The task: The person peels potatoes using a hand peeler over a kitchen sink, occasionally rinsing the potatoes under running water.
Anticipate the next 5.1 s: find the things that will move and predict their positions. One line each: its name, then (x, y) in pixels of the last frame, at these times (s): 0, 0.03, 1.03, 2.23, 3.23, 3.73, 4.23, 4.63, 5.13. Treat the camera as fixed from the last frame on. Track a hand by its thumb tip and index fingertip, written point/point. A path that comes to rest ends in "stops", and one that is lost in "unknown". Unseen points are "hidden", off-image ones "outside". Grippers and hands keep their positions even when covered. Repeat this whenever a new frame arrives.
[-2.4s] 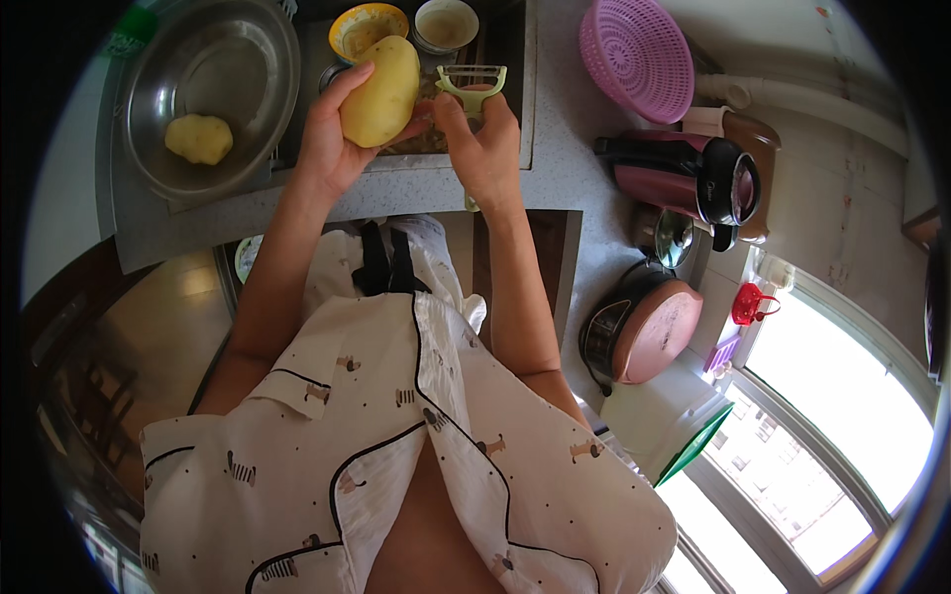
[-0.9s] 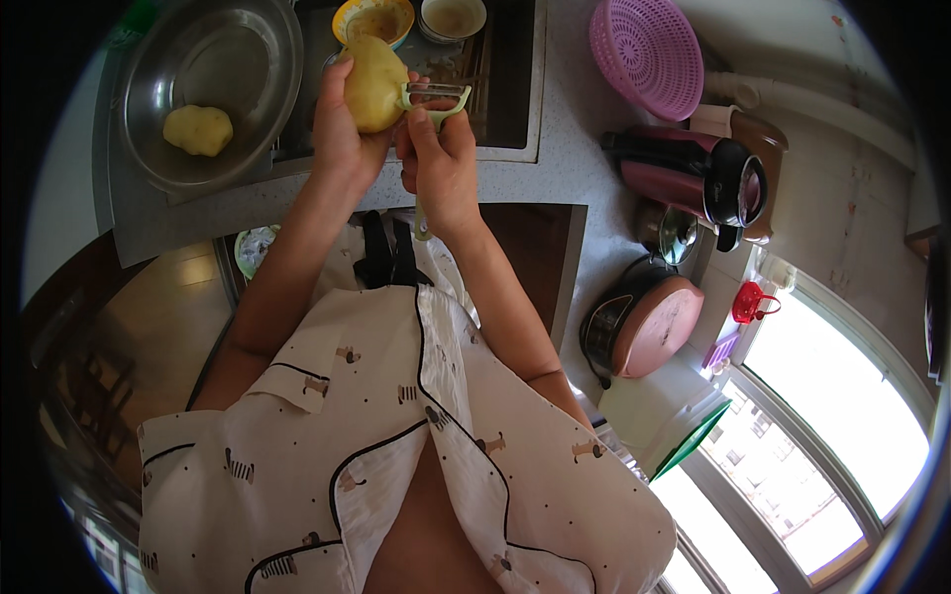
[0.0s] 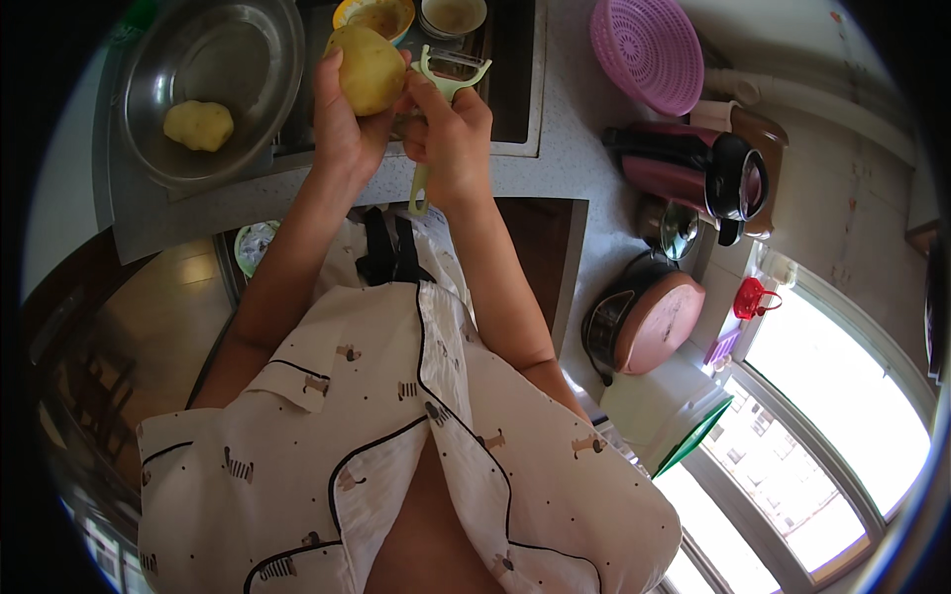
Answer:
large peeled potato: (367, 70) (368, 70) (391, 70) (386, 91) (344, 83) (359, 81) (372, 96) (382, 107) (396, 99)
light green hand peeler: (444, 92) (445, 93) (479, 98) (441, 115) (423, 131) (451, 110) (482, 102) (466, 133) (486, 111)
left hand: (337, 50)/(379, 44) (338, 51)/(379, 45) (365, 48)/(399, 33) (368, 47)/(390, 57) (357, 61)/(310, 64) (351, 53)/(313, 57) (365, 63)/(340, 68) (362, 69)/(382, 81) (368, 66)/(396, 74)
right hand: (426, 79)/(414, 89) (421, 82)/(413, 92) (445, 97)/(451, 102) (427, 108)/(429, 106) (425, 109)/(410, 125) (432, 94)/(425, 107) (448, 100)/(448, 113) (441, 156)/(460, 141) (466, 111)/(473, 116)

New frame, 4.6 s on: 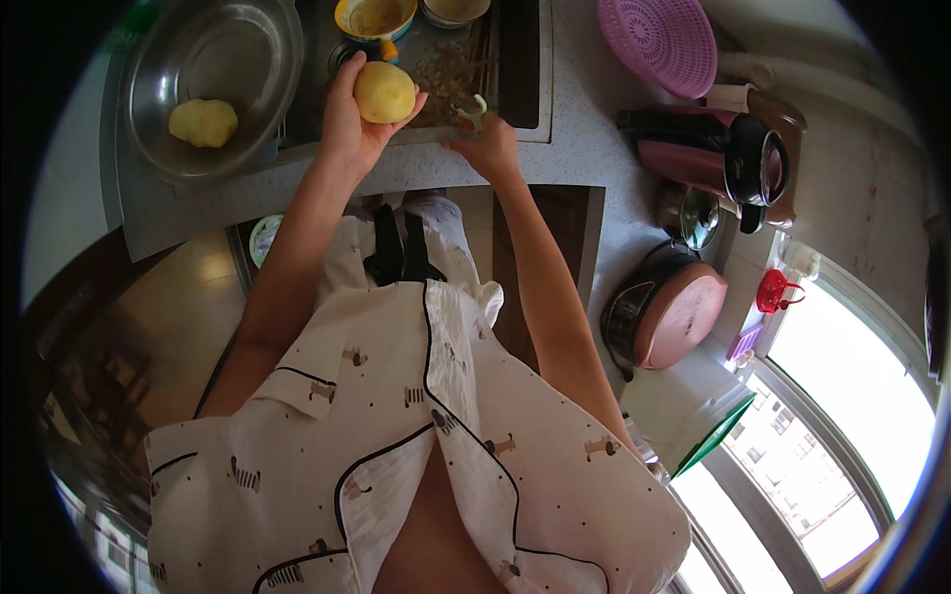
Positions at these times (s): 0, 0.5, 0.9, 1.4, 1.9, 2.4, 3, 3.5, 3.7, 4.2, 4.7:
large peeled potato: (385, 92) (399, 84) (407, 70) (422, 72) (443, 66) (442, 64) (417, 47) (429, 38) (429, 43) (438, 49) (434, 58)
light green hand peeler: (475, 119) (494, 96) (491, 91) (484, 88) (508, 82) (507, 74) (519, 57) (511, 57) (510, 60) (517, 70) (506, 72)
left hand: (361, 55)/(384, 67) (368, 52)/(398, 59) (390, 36)/(412, 41) (413, 30)/(440, 42) (440, 22)/(465, 38) (437, 23)/(459, 37) (402, 9)/(383, 19) (414, 6)/(417, 1) (414, 9)/(427, 8) (433, 11)/(441, 8) (439, 22)/(439, 25)
right hand: (450, 143)/(470, 128) (474, 95)/(481, 101) (476, 79)/(473, 78) (468, 82)/(466, 81) (491, 78)/(495, 79) (487, 74)/(486, 72) (495, 44)/(491, 50) (503, 44)/(494, 54) (499, 50)/(492, 59) (508, 58)/(502, 69) (494, 63)/(491, 82)

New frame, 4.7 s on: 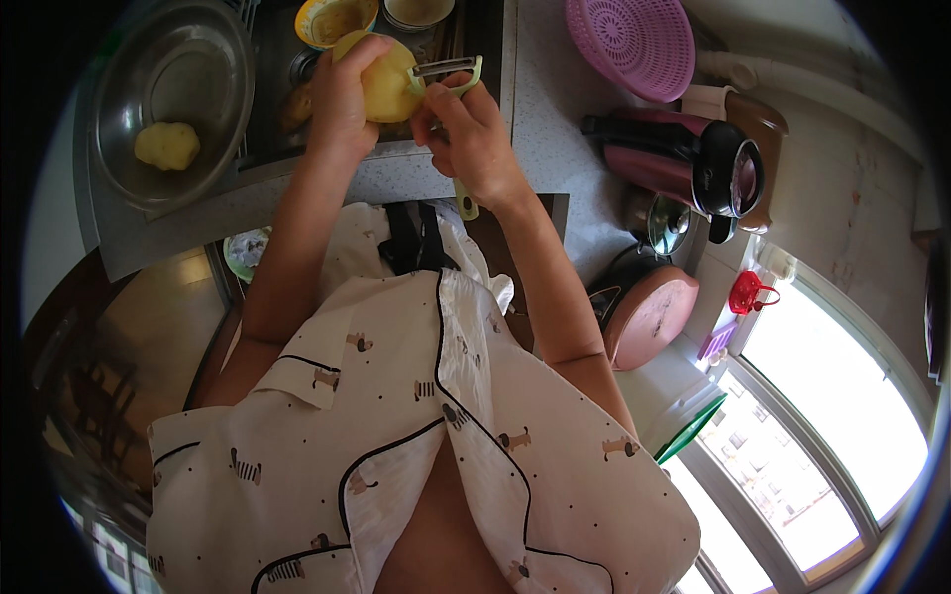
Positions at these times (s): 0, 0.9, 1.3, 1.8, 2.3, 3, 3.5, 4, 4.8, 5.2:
large peeled potato: (380, 79) (362, 58) (357, 64) (371, 66) (381, 61) (388, 69) (397, 77) (402, 88) (376, 57) (376, 60)
light green hand peeler: (450, 94) (443, 90) (444, 77) (487, 87) (469, 91) (477, 85) (457, 103) (458, 107) (455, 94) (450, 79)
left hand: (383, 41)/(386, 42) (367, 35)/(307, 33) (360, 36)/(314, 38) (322, 43)/(353, 34) (343, 35)/(374, 32) (349, 39)/(398, 30) (370, 37)/(415, 36) (397, 48)/(425, 56) (379, 40)/(348, 28) (360, 34)/(365, 26)
right hand: (437, 85)/(436, 104) (440, 66)/(422, 80) (408, 79)/(409, 85) (445, 90)/(454, 93) (459, 80)/(456, 80) (466, 72)/(456, 78) (442, 100)/(441, 100) (437, 107)/(435, 111) (436, 79)/(424, 95) (413, 83)/(419, 89)

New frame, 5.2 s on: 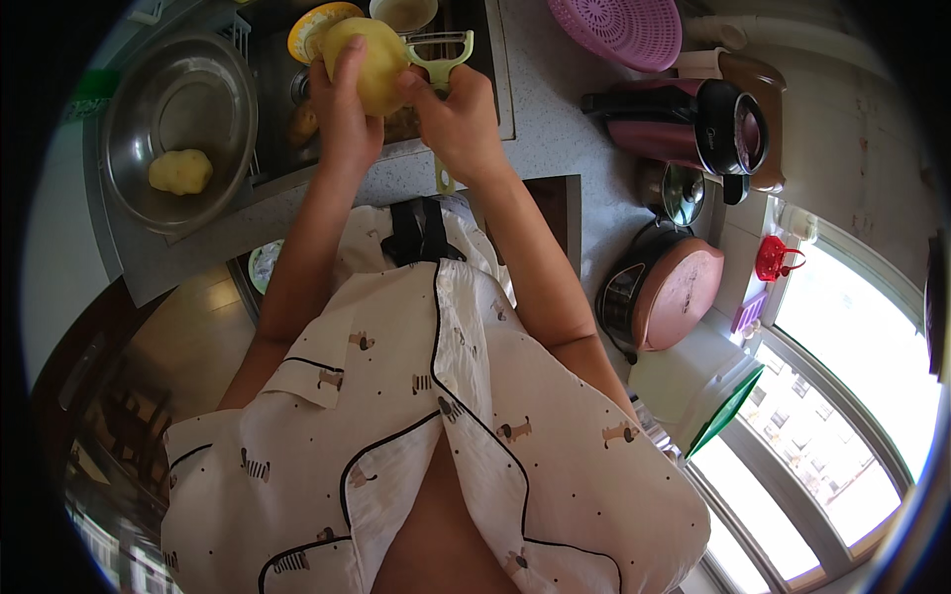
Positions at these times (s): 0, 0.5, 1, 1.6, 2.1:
large peeled potato: (367, 65) (365, 69) (383, 69) (386, 78) (380, 77)
light green hand peeler: (440, 73) (469, 78) (438, 69) (439, 69) (443, 78)
left hand: (347, 43)/(352, 37) (323, 46)/(371, 32) (352, 37)/(402, 32) (362, 41)/(402, 41) (359, 47)/(382, 44)
right hand: (404, 80)/(412, 86) (432, 83)/(452, 85) (426, 67)/(434, 71) (423, 71)/(431, 72) (425, 72)/(424, 82)

